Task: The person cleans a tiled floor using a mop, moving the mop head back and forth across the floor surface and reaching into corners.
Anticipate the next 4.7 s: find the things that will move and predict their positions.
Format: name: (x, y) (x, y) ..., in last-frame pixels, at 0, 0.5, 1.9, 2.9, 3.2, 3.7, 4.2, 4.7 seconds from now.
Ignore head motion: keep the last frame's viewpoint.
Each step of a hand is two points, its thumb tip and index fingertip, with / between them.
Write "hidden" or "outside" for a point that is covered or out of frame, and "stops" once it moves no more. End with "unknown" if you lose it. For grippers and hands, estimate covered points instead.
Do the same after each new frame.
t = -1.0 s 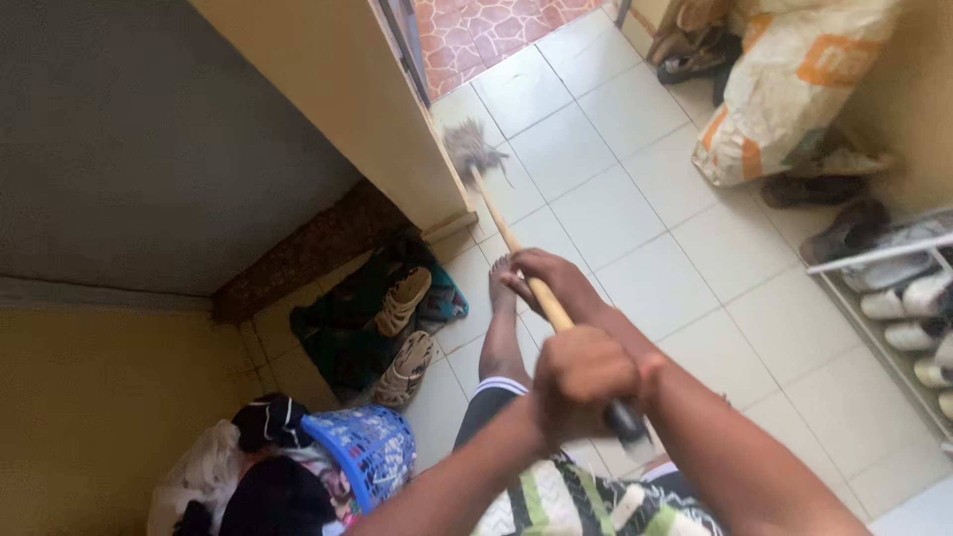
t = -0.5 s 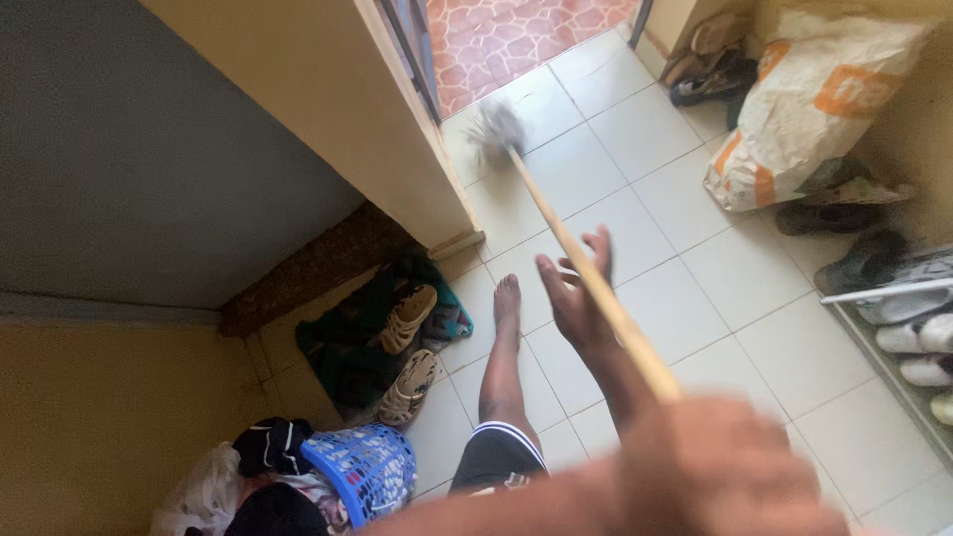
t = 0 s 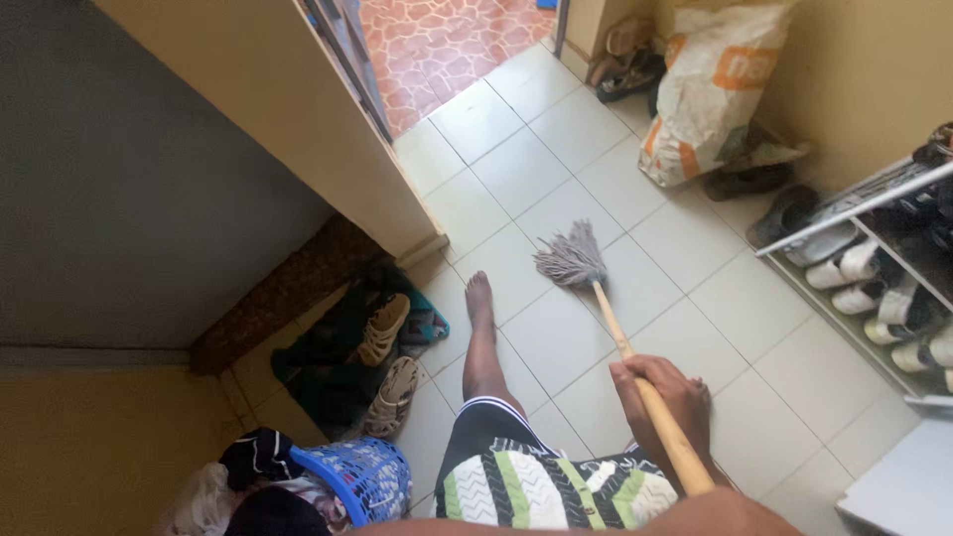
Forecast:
string mop with wooden handle: (615, 331) (544, 221) (628, 227) (617, 316) (674, 336) (828, 493) (690, 362) (684, 440)
left hand: (693, 436)/(667, 445) (664, 368)/(633, 382) (684, 348)/(702, 335) (637, 501)/(606, 502) (649, 474)/(629, 490) (784, 497)/(765, 529) outside (701, 499)/(705, 467)
right hand: (615, 368)/(622, 372) (537, 249)/(540, 248) (625, 292)/(630, 278) (548, 319)/(556, 323) (583, 337)/(596, 344) (721, 431)/(728, 442) (595, 340)/(603, 349) (629, 374)/(631, 392)

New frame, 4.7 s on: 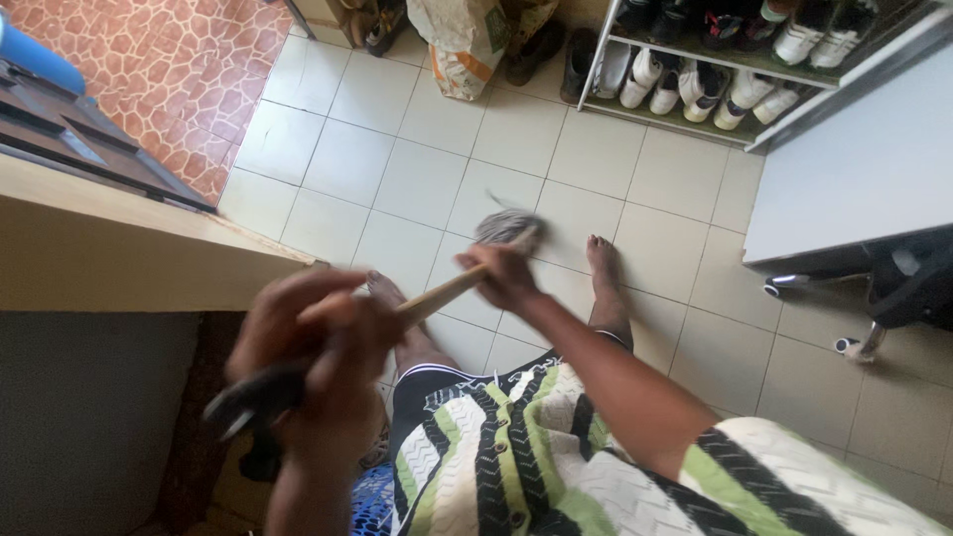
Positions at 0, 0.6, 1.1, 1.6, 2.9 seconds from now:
string mop with wooden handle: (474, 275) (611, 233) (429, 246) (615, 250) (521, 343)
left hand: (344, 296)/(354, 275) (586, 339)/(601, 310) (542, 350)/(541, 299) (647, 393)/(683, 360) outside/(606, 499)
right hand: (459, 258)/(477, 271) (572, 248)/(583, 254) (420, 276)/(434, 274) (590, 264)/(599, 274) (502, 349)/(511, 351)

